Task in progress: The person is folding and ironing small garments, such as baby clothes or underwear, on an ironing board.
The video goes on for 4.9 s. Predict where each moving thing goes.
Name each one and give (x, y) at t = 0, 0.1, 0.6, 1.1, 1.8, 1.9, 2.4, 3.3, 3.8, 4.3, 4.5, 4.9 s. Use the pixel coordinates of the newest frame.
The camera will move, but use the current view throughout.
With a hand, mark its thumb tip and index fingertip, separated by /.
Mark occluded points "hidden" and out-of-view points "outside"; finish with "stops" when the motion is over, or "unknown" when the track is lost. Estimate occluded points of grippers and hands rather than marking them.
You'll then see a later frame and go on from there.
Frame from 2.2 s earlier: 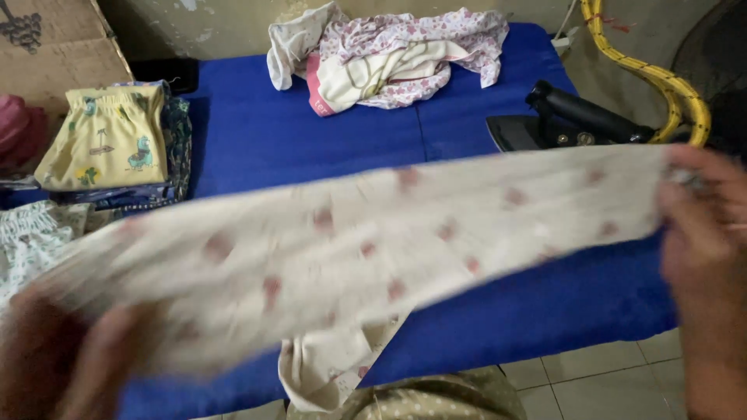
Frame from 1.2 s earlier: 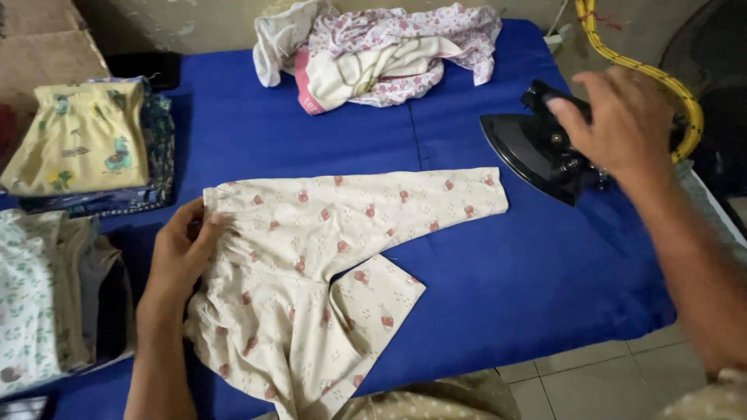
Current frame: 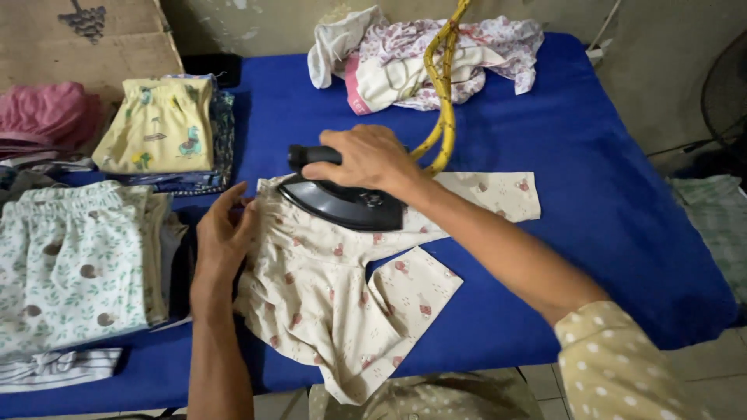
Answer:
cream baby pants with red-brown print: (333, 259) (333, 259) (333, 259) (333, 259) (333, 259) (333, 259) (477, 257) (482, 208) (584, 148) (623, 247) (649, 289) hidden
black iron with yellow hose: (348, 196) (332, 195) (369, 238) (545, 199) outside outside outside stops
left hand: (255, 206)/(246, 186) (255, 209)/(245, 188) (255, 217)/(245, 194) (254, 216)/(243, 194) (224, 246)/(221, 214) (226, 246)/(222, 214) (419, 214)/(456, 176) (400, 152)/(443, 147) (419, 88)/(459, 48) (480, 115)/(484, 85) (504, 156)/(517, 88) (496, 218)/(600, 172)
right hand: (302, 172)/(330, 159) (286, 175)/(315, 162) (337, 231)/(332, 204) (522, 168)/(541, 162) outside outside (599, 194)/(608, 128) (517, 143)/(526, 133) (596, 84)/(652, 32) (563, 151)/(603, 102) (515, 200)/(549, 149) (607, 200)/(674, 118)

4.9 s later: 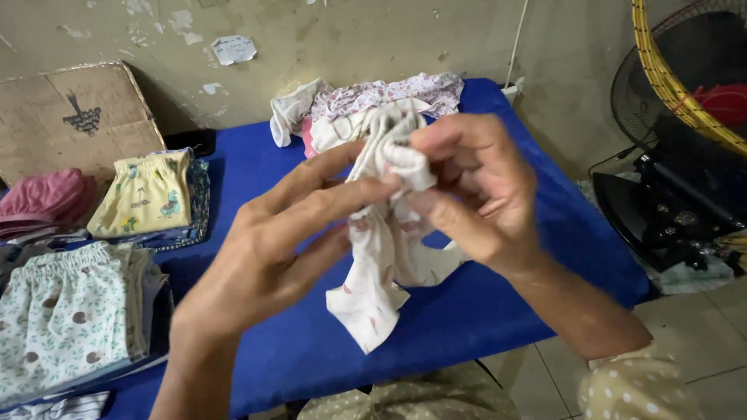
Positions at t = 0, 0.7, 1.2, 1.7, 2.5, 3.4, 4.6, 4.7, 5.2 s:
cream baby pants with red-brown print: (379, 233) (366, 208) (288, 170) (229, 160) (348, 243) (384, 261) (374, 255) stops
black iron with yellow hose: (659, 216) (659, 216) (659, 216) (659, 216) (659, 216) (659, 216) (533, 190) (455, 203) (260, 250)
left hand: (342, 220)/(375, 181) (360, 177)/(368, 94) unknown
right hand: (410, 200)/(424, 146) (412, 223)/(414, 154) (407, 218)/(406, 192) (373, 284)/(366, 221) (512, 202)/(507, 199) (519, 215)/(527, 216) (522, 171)/(539, 171) (465, 186)/(467, 175) (219, 240)/(259, 228)

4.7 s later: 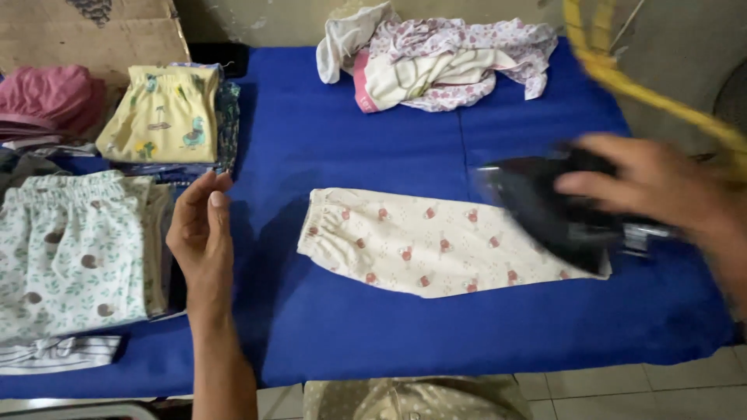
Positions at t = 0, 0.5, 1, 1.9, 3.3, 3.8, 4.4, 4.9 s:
cream baby pants with red-brown print: (438, 243) (438, 243) (438, 243) (438, 243) (490, 183) (478, 215) (438, 212) (435, 213)
black iron with yellow hose: (558, 210) (315, 234) (374, 259) (720, 228) outside stops
left hand: (216, 195)/(212, 176) (189, 205)/(186, 183) (197, 203)/(199, 184) (314, 205)/(313, 195) (302, 187)/(304, 170) (323, 238)/(330, 225) (347, 223)/(329, 205) (339, 203)/(324, 185)
right hand: (564, 186)/(565, 171) (261, 207)/(304, 192) (328, 226)/(366, 215) (696, 171)/(713, 193) (673, 180)/(668, 165) (632, 221)/(608, 217) (484, 240)/(472, 208) (467, 228)/(472, 226)

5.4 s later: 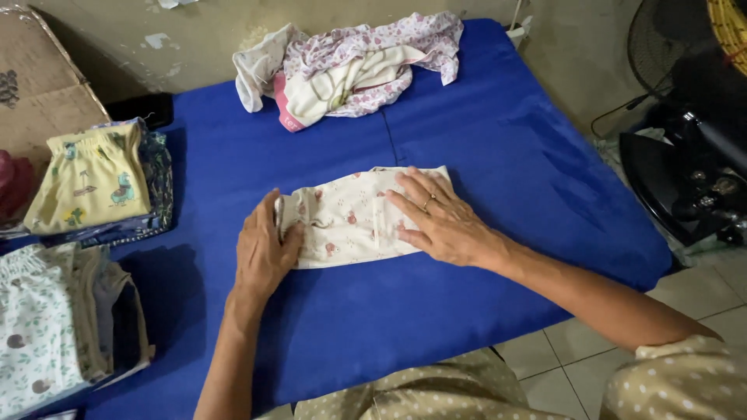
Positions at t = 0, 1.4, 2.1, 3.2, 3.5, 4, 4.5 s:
cream baby pants with red-brown print: (356, 218) (424, 168) (32, 313) (71, 344) (60, 328) stops
white baby shirt with pastel print: (263, 64) (263, 64) (263, 64) (263, 64) (263, 64) (244, 67) (252, 18)
left hand: (296, 225)/(273, 190) (337, 224)/(331, 191) (294, 230)/(289, 211) (309, 231)/(302, 207) (301, 235)/(294, 211) (290, 235)/(285, 209) (244, 208)/(187, 172)
right hand: (400, 234)/(390, 200) (415, 140)/(410, 105) outside outside outside (244, 48)/(240, 50) outside

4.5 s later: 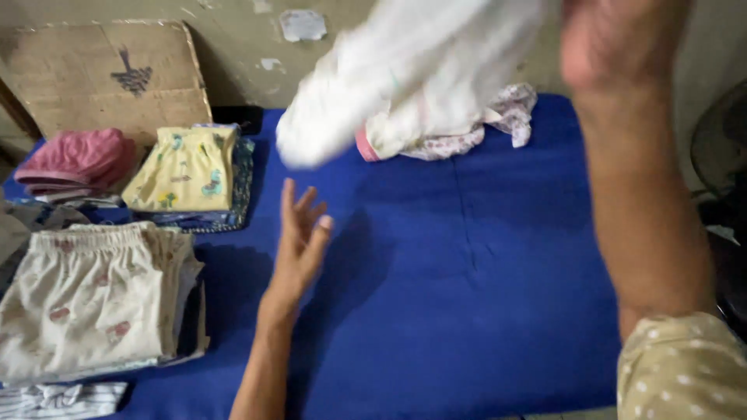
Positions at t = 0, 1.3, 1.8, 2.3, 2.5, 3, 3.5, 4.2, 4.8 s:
black iron with yellow hose: hidden outside outside outside outside outside outside (657, 246) (489, 257)
white baby shirt with pastel print: (403, 70) (499, 213) (476, 199) (505, 217) (498, 288) (466, 308) (456, 313) stops
left hand: (331, 224)/(288, 182) (348, 175)/(342, 150) (306, 134)/(314, 127) (249, 181)/(254, 174) (273, 200)/(275, 184) (331, 239)/(333, 231) (328, 248)/(328, 235) (324, 249)/(325, 235) (314, 244)/(318, 232)
right hand: (491, 36)/outside (641, 165)/(634, 174) (611, 141)/(620, 140) (718, 174)/(711, 176) (679, 213)/(683, 228) (737, 212)/outside outside (567, 233)/(578, 222) (441, 237)/(437, 219)

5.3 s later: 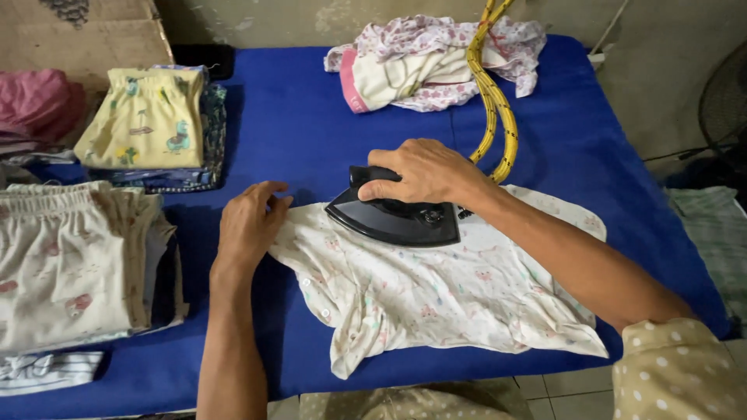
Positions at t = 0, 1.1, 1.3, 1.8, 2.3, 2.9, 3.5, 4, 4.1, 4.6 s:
black iron with yellow hose: (397, 213) (310, 249) (409, 245) (723, 231) outside outside stops
white baby shirt with pastel print: (438, 280) (438, 280) (438, 280) (438, 280) (438, 280) (445, 257) (431, 175) (519, 151) (523, 186) (491, 272)
left hand: (284, 199)/(286, 187) (215, 243)/(222, 227) (247, 252)/(251, 231) (443, 305)/(468, 288) (546, 334)/(564, 300) (539, 318)/(554, 301) (353, 129)/(354, 101) (389, 116)/(372, 88) (412, 171)/(362, 126) (363, 219)/(365, 168)
right hand: (359, 191)/(383, 181) (246, 238)/(282, 210) (360, 196)/(384, 179) (619, 160)/(642, 148) outside (594, 172)/(592, 168) (635, 90)/(632, 67) outside outside (639, 149)/(627, 131)

